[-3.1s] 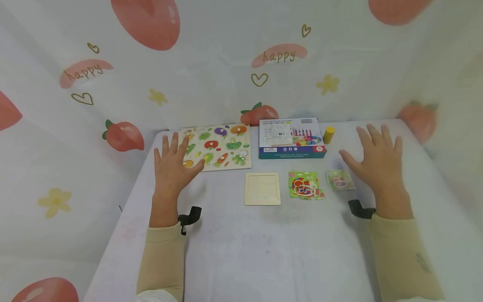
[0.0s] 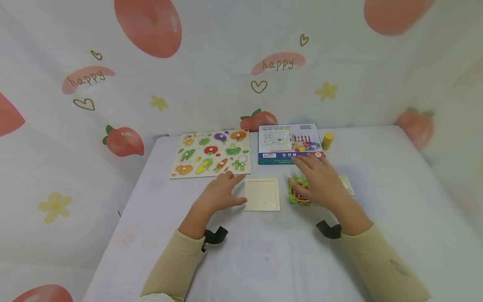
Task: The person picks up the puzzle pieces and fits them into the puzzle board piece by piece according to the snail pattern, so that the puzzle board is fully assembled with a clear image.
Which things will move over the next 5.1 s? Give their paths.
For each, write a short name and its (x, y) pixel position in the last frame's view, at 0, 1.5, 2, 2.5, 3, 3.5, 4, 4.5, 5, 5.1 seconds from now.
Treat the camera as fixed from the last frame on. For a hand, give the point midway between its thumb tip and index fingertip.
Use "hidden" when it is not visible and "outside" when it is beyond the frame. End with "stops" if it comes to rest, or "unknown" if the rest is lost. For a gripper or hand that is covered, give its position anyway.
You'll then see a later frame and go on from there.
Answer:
green corner puzzle piece with pink flower: (292, 181) (292, 181) (292, 181) (290, 180) (292, 180) (296, 175) (309, 163) (321, 154) (315, 153) (306, 155)
right hand: (290, 172) (292, 183) (292, 182) (292, 182) (293, 181) (297, 176) (310, 163) (327, 153) (319, 154) (309, 156)

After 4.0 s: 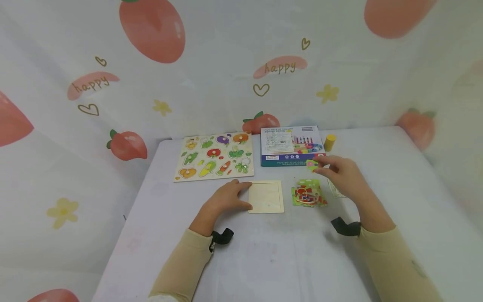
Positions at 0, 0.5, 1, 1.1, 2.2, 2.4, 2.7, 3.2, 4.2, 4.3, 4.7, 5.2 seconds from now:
green corner puzzle piece with pink flower: (312, 165) (324, 157) (319, 156) (310, 159) (261, 175) (256, 177) (255, 180) (254, 184) (255, 187) stops
right hand: (313, 165) (330, 155) (322, 156) (312, 159) (261, 174) (257, 176) (254, 179) (253, 184) (255, 187) stops

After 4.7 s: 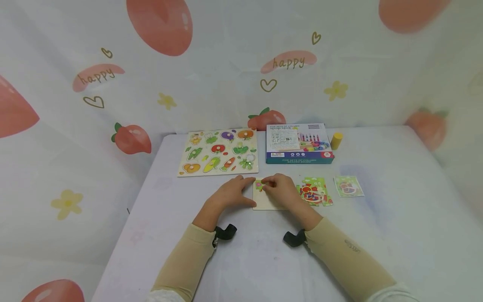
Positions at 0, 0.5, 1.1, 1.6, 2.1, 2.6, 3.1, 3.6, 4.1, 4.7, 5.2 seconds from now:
right hand: (260, 185) (260, 186) (259, 181) (262, 177) (274, 175) (298, 165) (318, 155) (327, 153) (319, 164) (308, 179) (307, 183)

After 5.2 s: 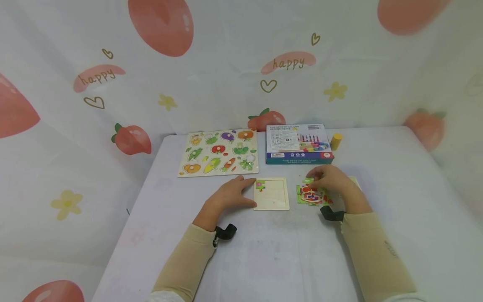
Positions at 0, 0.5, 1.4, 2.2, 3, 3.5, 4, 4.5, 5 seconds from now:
green edge puzzle piece with red patch: (309, 181) (310, 180) (310, 180) (313, 172) (309, 165) (298, 168) (280, 171) (271, 177) (268, 183)
right hand: (307, 183) (306, 183) (306, 183) (309, 175) (307, 167) (297, 171) (278, 174) (268, 181) (266, 186)

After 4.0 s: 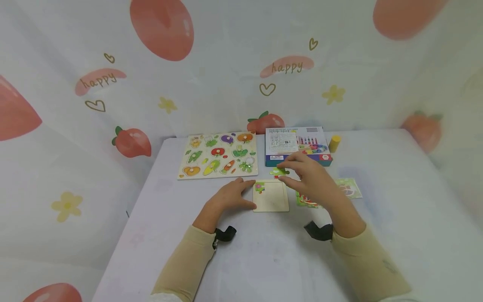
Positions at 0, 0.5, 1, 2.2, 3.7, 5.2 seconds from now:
green edge puzzle piece with red patch: (279, 173) (270, 179) (267, 185) stops
right hand: (277, 176) (267, 182) (265, 188) (267, 191) (332, 158) (318, 185)

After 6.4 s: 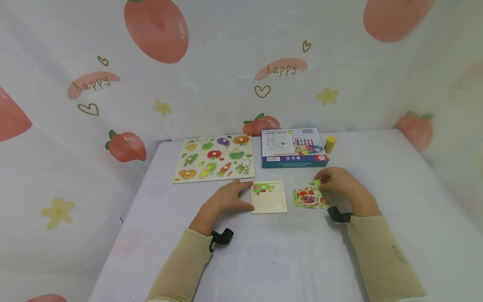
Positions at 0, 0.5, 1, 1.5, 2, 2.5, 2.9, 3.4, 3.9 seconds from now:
light green corner puzzle piece: (317, 184) (322, 175) (326, 161) (323, 153) (305, 155) (282, 162) (276, 169) (274, 177) (276, 184)
right hand: (315, 185) (321, 177) (326, 163) (327, 154) (307, 156) (283, 164) (276, 170) (273, 178) (275, 185)

